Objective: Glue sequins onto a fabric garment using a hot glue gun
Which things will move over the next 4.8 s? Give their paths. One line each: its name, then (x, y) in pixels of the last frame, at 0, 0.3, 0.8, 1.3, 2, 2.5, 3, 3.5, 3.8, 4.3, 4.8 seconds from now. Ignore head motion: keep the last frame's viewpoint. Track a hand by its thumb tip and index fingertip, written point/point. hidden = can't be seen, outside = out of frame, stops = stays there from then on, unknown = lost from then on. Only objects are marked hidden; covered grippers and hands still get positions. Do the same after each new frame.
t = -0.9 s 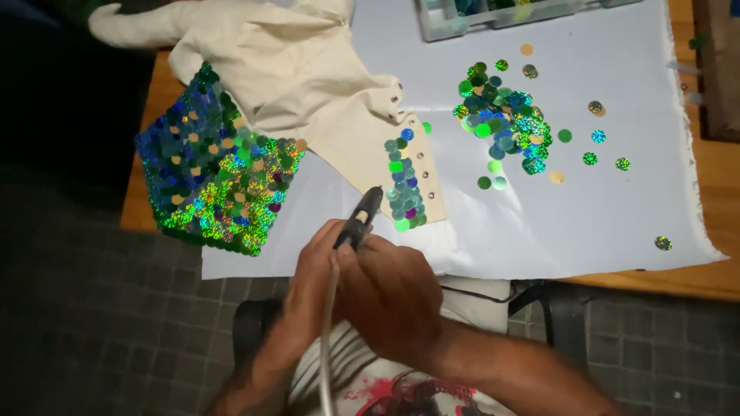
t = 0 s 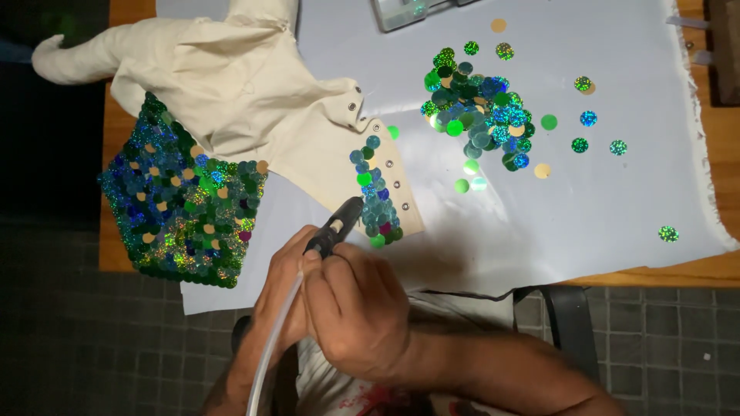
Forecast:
black hot glue gun: (334, 228) (333, 232) (335, 226) (314, 244) (315, 244) (310, 245) (300, 247) (297, 247) (297, 247) (296, 247) (306, 244)
round teal-green sequin: hidden hidden hidden hidden hidden (467, 149) (376, 188) (352, 201) (352, 201) (365, 189) (369, 195)
left hand: (314, 245)/(319, 280) (310, 250)/(314, 281) (317, 258)/(325, 265) (317, 276)/(321, 245) (329, 269)/(322, 248) (323, 270)/(319, 250) (314, 269)/(310, 252) (311, 274)/(308, 252) (310, 276)/(306, 251) (309, 276)/(306, 254) (319, 264)/(316, 251)
right hand: (308, 267)/(314, 268) (306, 268)/(316, 285) (309, 273)/(322, 289) (315, 315)/(306, 295) (481, 162)/(465, 145) (469, 154)/(474, 148) (374, 187)/(376, 183) (352, 203)/(358, 201) (355, 200)/(360, 194) (364, 192)/(368, 184) (372, 197)/(374, 186)

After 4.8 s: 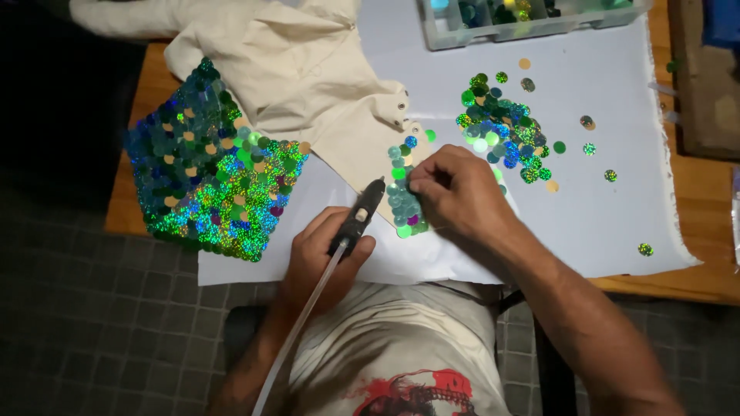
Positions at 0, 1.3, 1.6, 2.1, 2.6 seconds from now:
black hot glue gun: (358, 216) (375, 199) (383, 199) (366, 203) (350, 202)
round teal-green sequin: (410, 184) (434, 170) (434, 172) (417, 182) (392, 177)
left hand: (373, 233)/(363, 225) (383, 211)/(369, 232) (398, 211)/(372, 232) (370, 215)/(373, 220) (355, 217)/(361, 223)
right hand: (414, 185)/(416, 176) (439, 173)/(438, 165) (439, 172)/(439, 165) (425, 180)/(421, 179) (396, 177)/(396, 171)

